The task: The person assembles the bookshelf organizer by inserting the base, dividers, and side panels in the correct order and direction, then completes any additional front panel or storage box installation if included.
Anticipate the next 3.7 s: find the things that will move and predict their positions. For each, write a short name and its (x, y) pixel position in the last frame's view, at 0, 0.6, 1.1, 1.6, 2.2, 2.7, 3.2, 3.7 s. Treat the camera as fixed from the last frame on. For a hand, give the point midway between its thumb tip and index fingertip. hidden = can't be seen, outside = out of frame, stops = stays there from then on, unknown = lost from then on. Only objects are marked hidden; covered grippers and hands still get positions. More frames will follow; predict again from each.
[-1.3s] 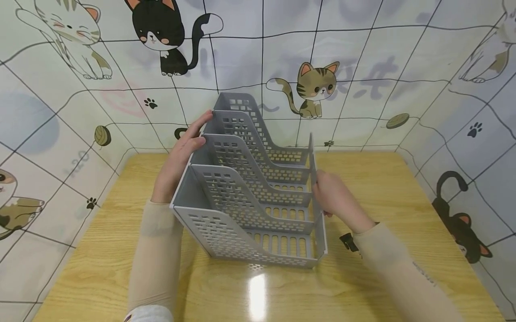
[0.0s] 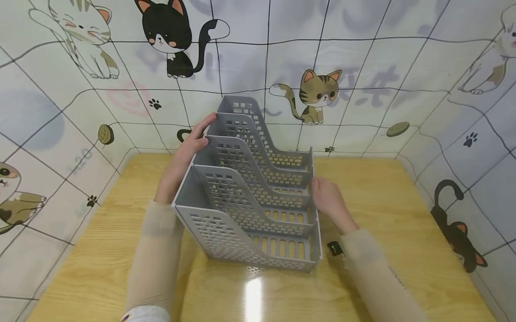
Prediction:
gray plastic file organizer: (247, 193) (246, 194) (246, 194) (246, 194) (267, 184) (266, 184) (273, 184) (275, 184)
gray plastic front panel strip: (315, 207) (313, 208) (312, 211) (312, 210) (324, 221) (321, 221) (302, 244) (281, 251)
left hand: (215, 128) (216, 128) (215, 129) (209, 130) (212, 174) (213, 172) (202, 146) (202, 131)
right hand: (318, 185) (317, 190) (315, 194) (316, 192) (338, 186) (341, 172) (352, 206) (343, 215)

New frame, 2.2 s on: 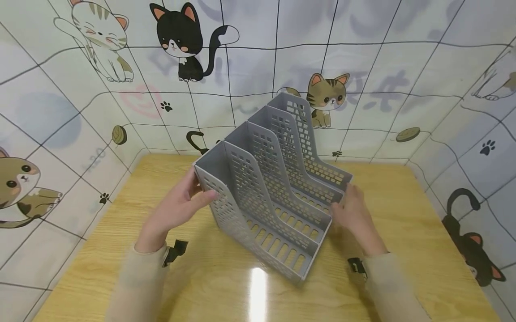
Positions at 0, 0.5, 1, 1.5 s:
gray plastic front panel strip: (330, 225) (328, 226) (308, 249) (286, 254)
left hand: (218, 174) (219, 172) (210, 147) (211, 132)
right hand: (345, 191) (348, 177) (360, 211) (349, 219)

